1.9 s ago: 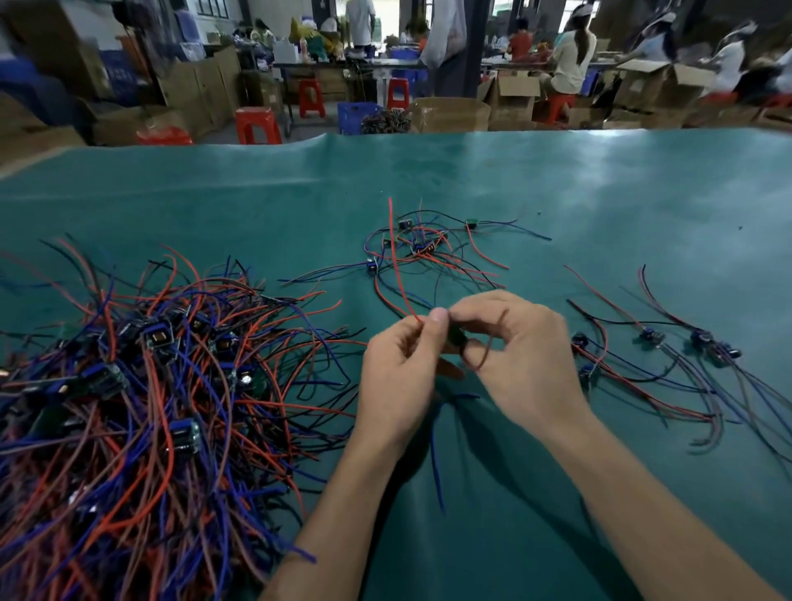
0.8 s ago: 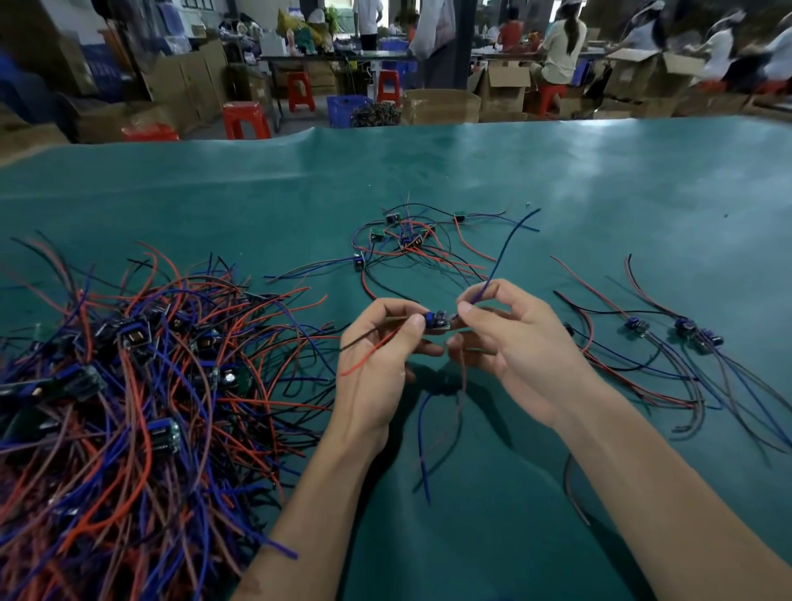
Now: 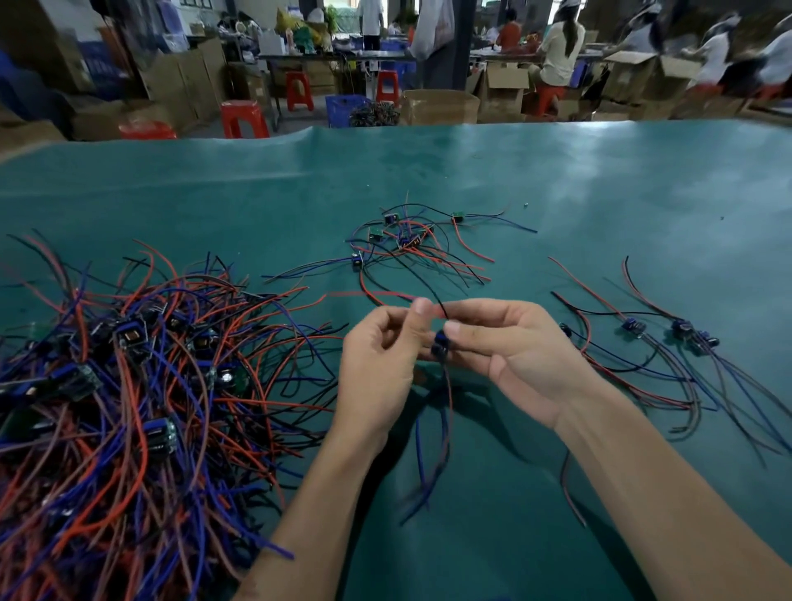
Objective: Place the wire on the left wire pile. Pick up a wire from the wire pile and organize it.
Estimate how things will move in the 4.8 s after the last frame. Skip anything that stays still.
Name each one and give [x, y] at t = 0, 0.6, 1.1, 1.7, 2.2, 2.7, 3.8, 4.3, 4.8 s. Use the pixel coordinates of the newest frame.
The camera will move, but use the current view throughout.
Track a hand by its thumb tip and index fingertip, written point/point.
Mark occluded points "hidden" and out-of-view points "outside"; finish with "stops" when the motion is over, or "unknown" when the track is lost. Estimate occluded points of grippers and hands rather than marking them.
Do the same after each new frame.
small circuit board with coloured wires: [441, 342] [468, 334] [454, 303] hidden hidden hidden hidden hidden hidden
small circuit board with coloured wires: [356, 260] [356, 260] [356, 260] [356, 260] [435, 229] [441, 320] [422, 302] [522, 125] hidden
left hand: [433, 307]/[432, 323] [461, 359]/[465, 360] [448, 334]/[456, 349] [419, 332]/[431, 331] [397, 323]/[399, 312] [440, 325]/[451, 333] [408, 314]/[428, 330] [455, 341]/[463, 358] [430, 337]/[445, 334]
right hand: [449, 337]/[434, 321] [539, 262]/[552, 263] [445, 302]/[449, 307] [314, 230]/[319, 223] [434, 226]/[433, 210] [436, 306]/[443, 303] [555, 257]/[556, 272] [518, 106]/[510, 128] [417, 236]/[396, 233]

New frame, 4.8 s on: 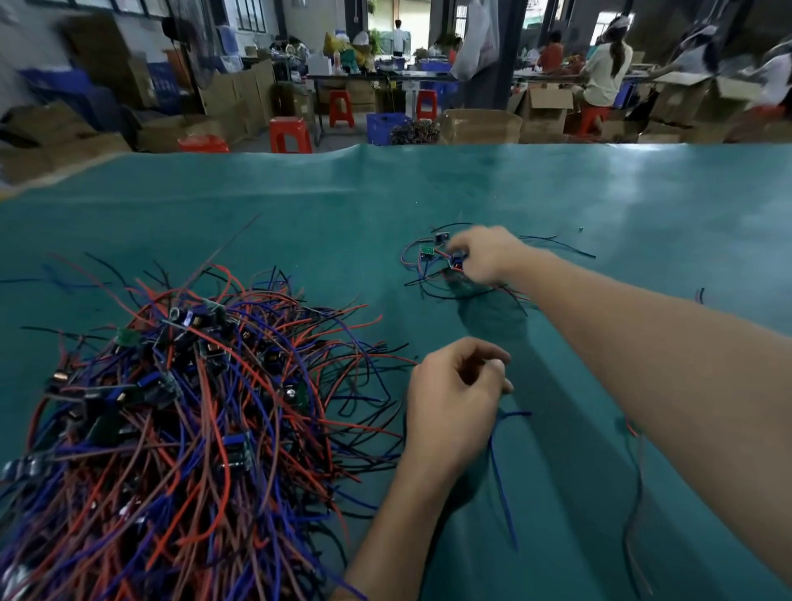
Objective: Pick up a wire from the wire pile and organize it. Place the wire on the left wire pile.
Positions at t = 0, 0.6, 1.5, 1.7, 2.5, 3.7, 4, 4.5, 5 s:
small circuit board with coloured wires: [457, 263] [474, 269] [495, 339] [520, 352] [515, 352] [177, 316] stops
small circuit board with coloured wires: [495, 268] [495, 268] [495, 268] [495, 268] [495, 268] [494, 263] [491, 313] [515, 349] [531, 361]
left hand: [495, 365]/[511, 363] [488, 367]/[506, 365] [477, 344]/[506, 344] [502, 358]/[522, 362] [502, 356]/[517, 371] [489, 363]/[503, 359] [458, 319]/[494, 349] [504, 352]/[523, 374] [511, 356]/[530, 391]
right hand: [474, 257]/[451, 253] [469, 262]/[488, 267] [499, 326]/[498, 322] [512, 325]/[506, 332] [506, 331]/[508, 332] [498, 268]/[500, 278] [503, 324]/[515, 340] [513, 331]/[500, 338] [685, 306]/[679, 312]

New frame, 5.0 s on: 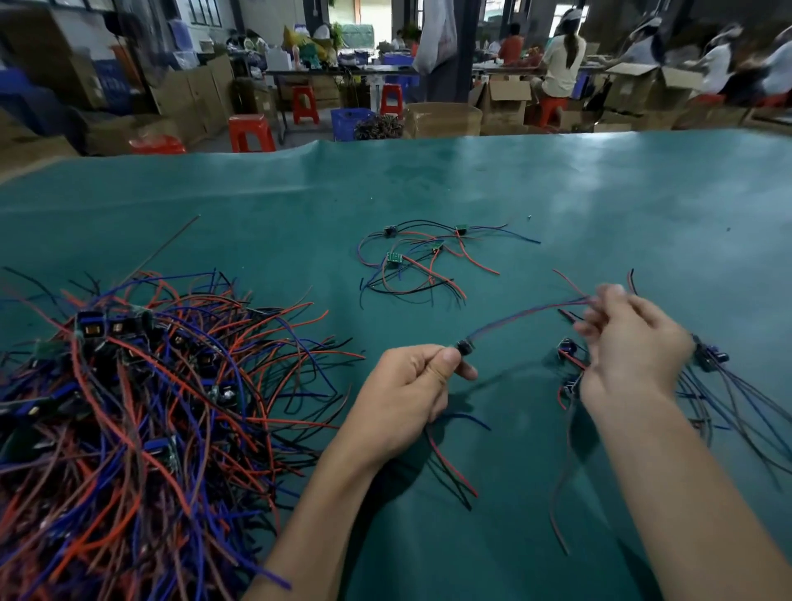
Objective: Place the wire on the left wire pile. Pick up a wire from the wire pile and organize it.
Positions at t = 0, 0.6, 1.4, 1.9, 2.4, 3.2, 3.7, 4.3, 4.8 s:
small circuit board with coloured wires: [465, 347] [505, 159] hidden hidden hidden hidden hidden hidden hidden
small circuit board with coloured wires: [394, 259] [394, 259] [415, 193] [428, 326] [457, 337] [475, 268] hidden hidden hidden
small circuit board with coloured wires: [437, 249] [437, 249] [437, 249] [437, 249] [437, 249] [437, 249] [438, 251] [439, 253] [394, 311]
left hand: [447, 343]/[467, 375] [449, 338]/[466, 378] [437, 337]/[448, 348] [433, 328]/[443, 353] [460, 359]/[462, 364] [455, 352]/[458, 367] [438, 347]/[449, 351] [430, 351]/[444, 350] [402, 312]/[434, 341]
right hand: [607, 286]/[600, 292] [497, 136]/[480, 156] [431, 199]/[416, 199] [435, 323]/[429, 321] [457, 312]/[452, 325] [457, 273]/[457, 276] [386, 236]/[384, 237] [447, 282]/[450, 272] [445, 367]/[425, 356]

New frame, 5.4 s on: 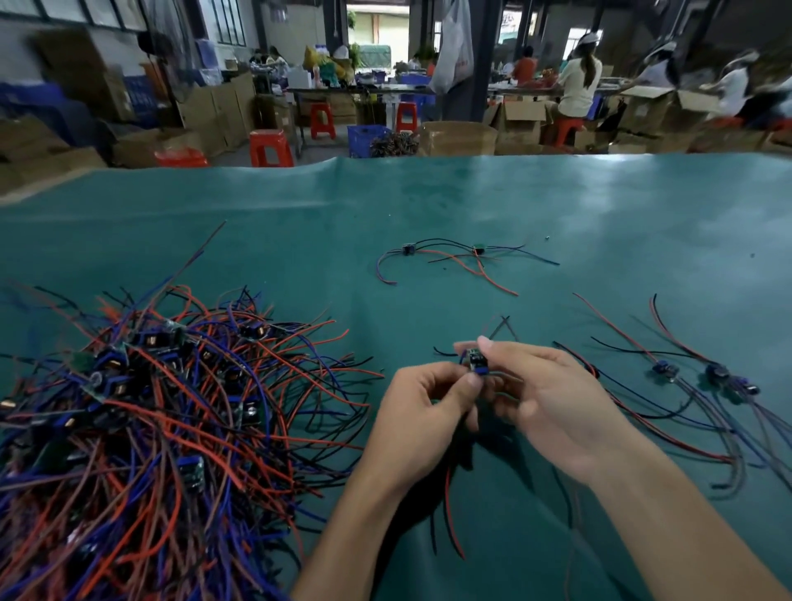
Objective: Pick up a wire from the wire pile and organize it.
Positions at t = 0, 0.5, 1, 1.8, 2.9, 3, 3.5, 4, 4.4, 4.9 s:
small circuit board with coloured wires: [474, 361] [481, 370] [484, 379] [709, 245] [132, 340] stops
small circuit board with coloured wires: [408, 249] [408, 249] [408, 249] [408, 249] [406, 257] [407, 264] [400, 334] [488, 358] [470, 351] [496, 371]
left hand: [474, 374]/[483, 403] [478, 383]/[493, 370] [476, 393]/[495, 342] [464, 380]/[480, 395] [445, 380]/[462, 368] [440, 367]/[450, 358] [395, 337]/[430, 361] [472, 368]/[498, 381] [470, 366]/[480, 371] [486, 395]/[493, 398]
right hand: [480, 348]/[455, 359] [489, 360]/[471, 370] [487, 371]/[474, 371] [722, 226]/[721, 222] [417, 292]/[406, 281] [424, 292]/[419, 279] [466, 430]/[446, 433] [480, 343]/[470, 336] [472, 349]/[445, 333] [547, 304]/[526, 326]

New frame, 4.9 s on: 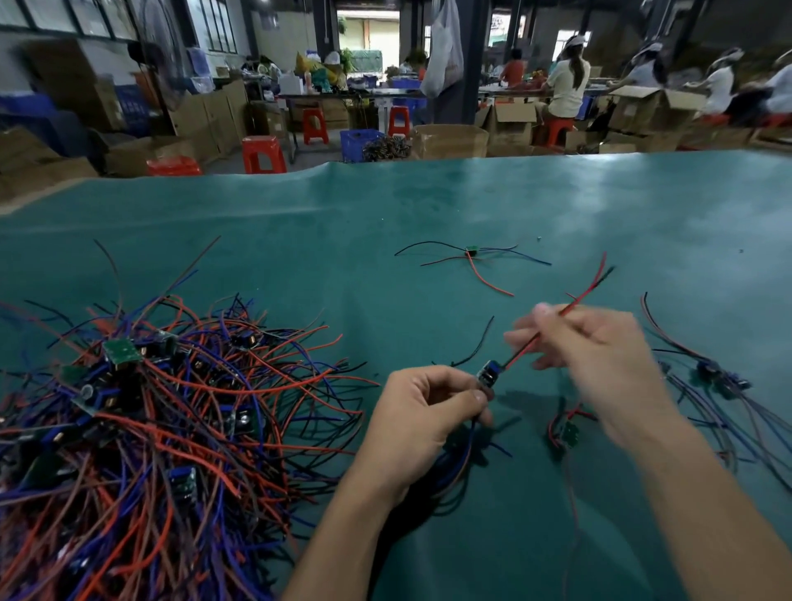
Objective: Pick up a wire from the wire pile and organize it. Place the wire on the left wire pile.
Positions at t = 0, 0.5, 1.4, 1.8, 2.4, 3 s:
small circuit board with coloured wires: [489, 373] [476, 309] [304, 349] stops
small circuit board with coloured wires: [471, 252] [471, 252] [401, 310] [443, 354] [471, 358] [564, 320]
left hand: [480, 398]/[487, 400] [471, 372]/[479, 391] [407, 337]/[440, 347] [459, 360]/[462, 408] [469, 376]/[487, 392] [475, 375]/[474, 422]
right hand: [538, 306]/[518, 328] [456, 292]/[463, 310] [450, 323]/[470, 343] [447, 324]/[459, 370] [472, 328]/[466, 341] [714, 191]/[710, 196]

